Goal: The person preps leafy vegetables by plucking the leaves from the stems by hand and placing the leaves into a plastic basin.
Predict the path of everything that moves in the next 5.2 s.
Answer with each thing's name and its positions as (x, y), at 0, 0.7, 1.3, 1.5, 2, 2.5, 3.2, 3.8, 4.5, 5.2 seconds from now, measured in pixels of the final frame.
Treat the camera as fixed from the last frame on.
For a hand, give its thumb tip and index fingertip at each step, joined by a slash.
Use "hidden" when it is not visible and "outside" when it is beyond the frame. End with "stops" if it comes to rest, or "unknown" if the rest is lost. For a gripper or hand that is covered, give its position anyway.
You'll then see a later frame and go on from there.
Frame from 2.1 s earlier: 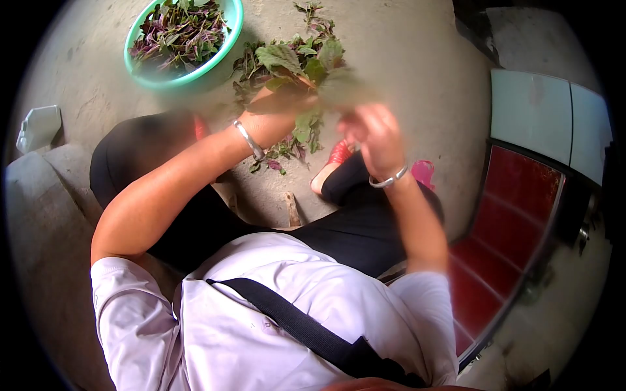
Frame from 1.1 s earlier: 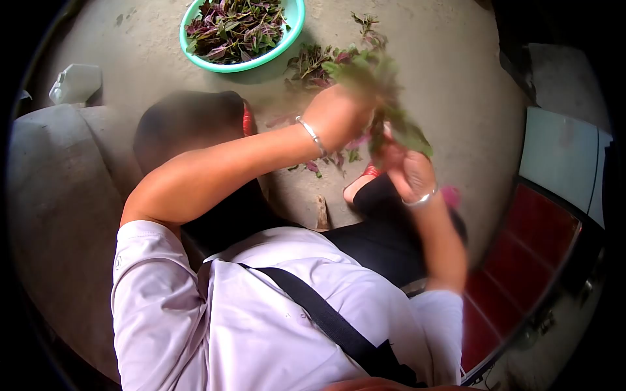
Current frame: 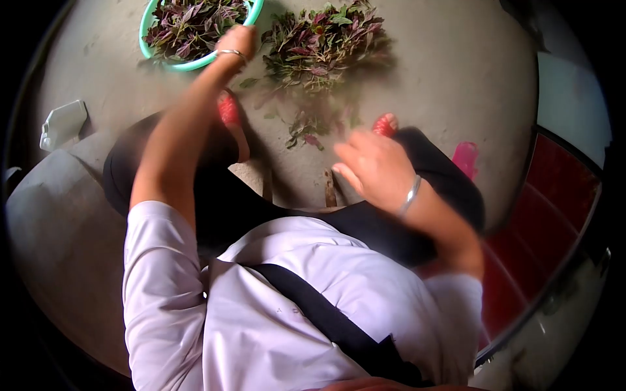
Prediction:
thin leafy amaranth sprig: hidden hidden (351, 109) (357, 67) (397, 71) (380, 64) (363, 50) (344, 52) hidden hidden
left hand: (250, 36)/(251, 36) (284, 75)/(286, 73) (345, 86)/(355, 91) (318, 43)/(333, 36) (364, 79)/(381, 63) (362, 68)/(367, 72) (334, 30)/(335, 36) (325, 43)/(316, 38) outside/(265, 1) (255, 13)/(265, 15)
right hand: (343, 168)/(353, 161) (355, 145)/(360, 131) (375, 115)/(371, 104) (401, 100)/(383, 95) (387, 81)/(364, 75) (379, 90)/(356, 77) (381, 91)/(359, 92) (395, 79)/(378, 75) (335, 109)/(334, 109) (341, 72)/(334, 78)

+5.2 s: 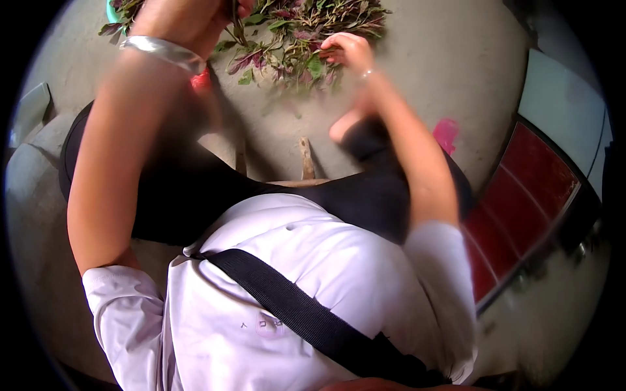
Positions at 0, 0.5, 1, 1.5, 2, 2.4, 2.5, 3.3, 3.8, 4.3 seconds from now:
small purple amaranth sprig: (315, 54) (369, 333) outside (519, 370) (446, 113) (418, 80) (432, 79) (366, 20) hidden hidden
green and purple amaranth stalk: hidden hidden hidden hidden hidden hidden hidden outside outside (440, 46)
left hand: outside (338, 62)/(334, 63) (344, 44)/(353, 49) (365, 4)/(362, 31) (369, 65)/(372, 72) (362, 96)/(344, 44) (348, 108)/(336, 69) (271, 90)/(279, 52) (284, 108)/(286, 83) (345, 68)/(353, 53)
right hand: (333, 38)/(325, 44) (389, 85)/(377, 83) (395, 85)/(403, 40) (411, 77)/(402, 69) (346, 94)/(351, 68) (412, 70)/(415, 67) (431, 79)/(433, 79) (259, 0)/(274, 8) (298, 7)/(302, 14) (414, 90)/(403, 79)

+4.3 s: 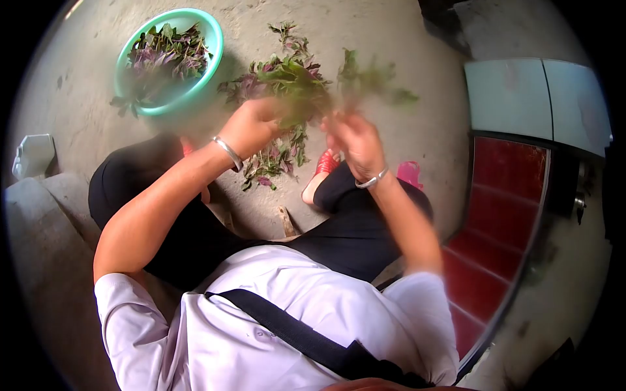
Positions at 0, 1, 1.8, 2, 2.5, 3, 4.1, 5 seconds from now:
green and purple amaranth stalk: (342, 88) (336, 84) (323, 82) (324, 83) (325, 89) (321, 89) stops
left hand: (288, 122)/(293, 112) (307, 100)/(309, 85) (305, 106)/(308, 90) (316, 108)/(320, 96) (320, 117)/(322, 104) (315, 126)/(317, 119) (296, 105)/(300, 99) (310, 81)/(311, 82)

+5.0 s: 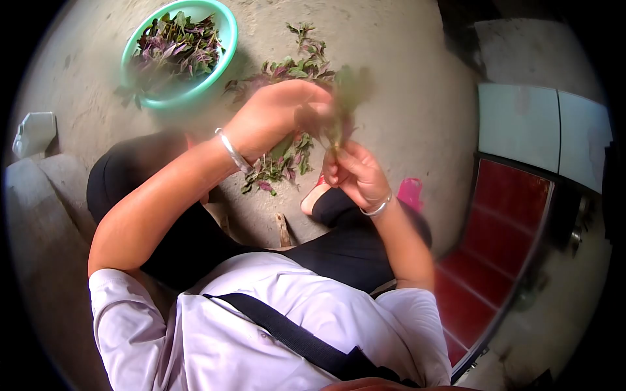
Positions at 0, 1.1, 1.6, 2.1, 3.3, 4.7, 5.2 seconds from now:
green and purple amaranth stalk: (340, 109) (329, 114) (328, 117) (326, 121) (320, 123) (315, 130) (318, 120)
left hand: (328, 108)/(329, 106) (327, 106)/(323, 109) (326, 110)/(326, 111) (325, 108)/(326, 104) (317, 104)/(321, 102) (313, 105)/(319, 110) (314, 118)/(319, 110)
right hand: (343, 152)/(334, 156) (336, 150)/(331, 160) (335, 151)/(328, 161) (332, 151)/(325, 162) (328, 152)/(321, 166) (324, 156)/(315, 165) (328, 154)/(321, 166)

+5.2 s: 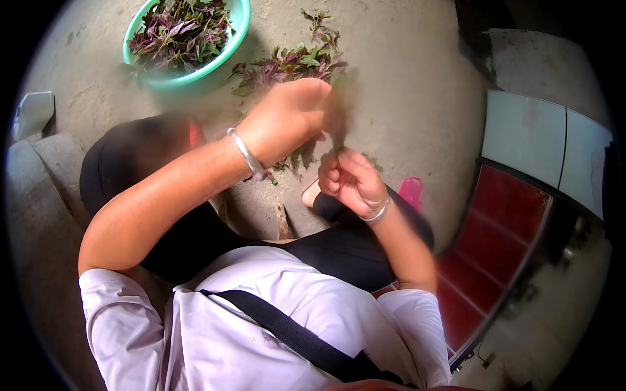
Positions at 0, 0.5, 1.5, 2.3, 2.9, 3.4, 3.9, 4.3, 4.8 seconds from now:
green and purple amaranth stalk: (338, 117) (349, 113) (369, 111) (339, 113) (336, 111) (349, 122) (361, 117) (361, 114) (367, 116)
left hand: (335, 116)/(341, 107) (300, 119)/(320, 106) (322, 117)/(321, 119) (323, 150)/(329, 134) (334, 141)/(339, 130) (324, 144)/(335, 137) (331, 130)/(338, 129) (330, 131)/(334, 137) (328, 124)/(329, 141)
right hand: (345, 154)/(336, 166) (349, 152)/(343, 164) (349, 154)/(349, 145) (357, 147)/(344, 147) (335, 156)/(336, 146) (334, 154)/(338, 149) (341, 148)/(339, 145) stops

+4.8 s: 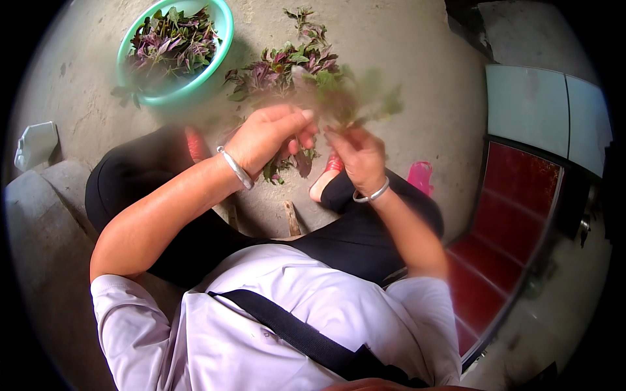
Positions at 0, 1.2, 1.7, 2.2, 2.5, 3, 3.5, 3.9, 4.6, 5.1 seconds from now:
green and purple amaranth stalk: (352, 101) (339, 127) (318, 106) (342, 109) (333, 111) (318, 109) (339, 90) (307, 115) (308, 111) (310, 111)
left hand: (309, 113)/(314, 130) (319, 119)/(320, 139) (299, 112)/(309, 116) (299, 139)/(297, 126) (313, 133)/(311, 147) (302, 125)/(311, 133) (292, 138)/(298, 122) (293, 110)/(295, 110) (284, 102)/(295, 103) (291, 104)/(302, 105)
right hand: (330, 136)/(330, 131) (341, 136)/(338, 128) (332, 135)/(334, 132) (351, 125)/(351, 118) (348, 124)/(347, 115) (340, 127)/(339, 124) (335, 129)/(334, 137) (303, 167)/(305, 174) (316, 148)/(326, 152) (315, 150)/(318, 158)

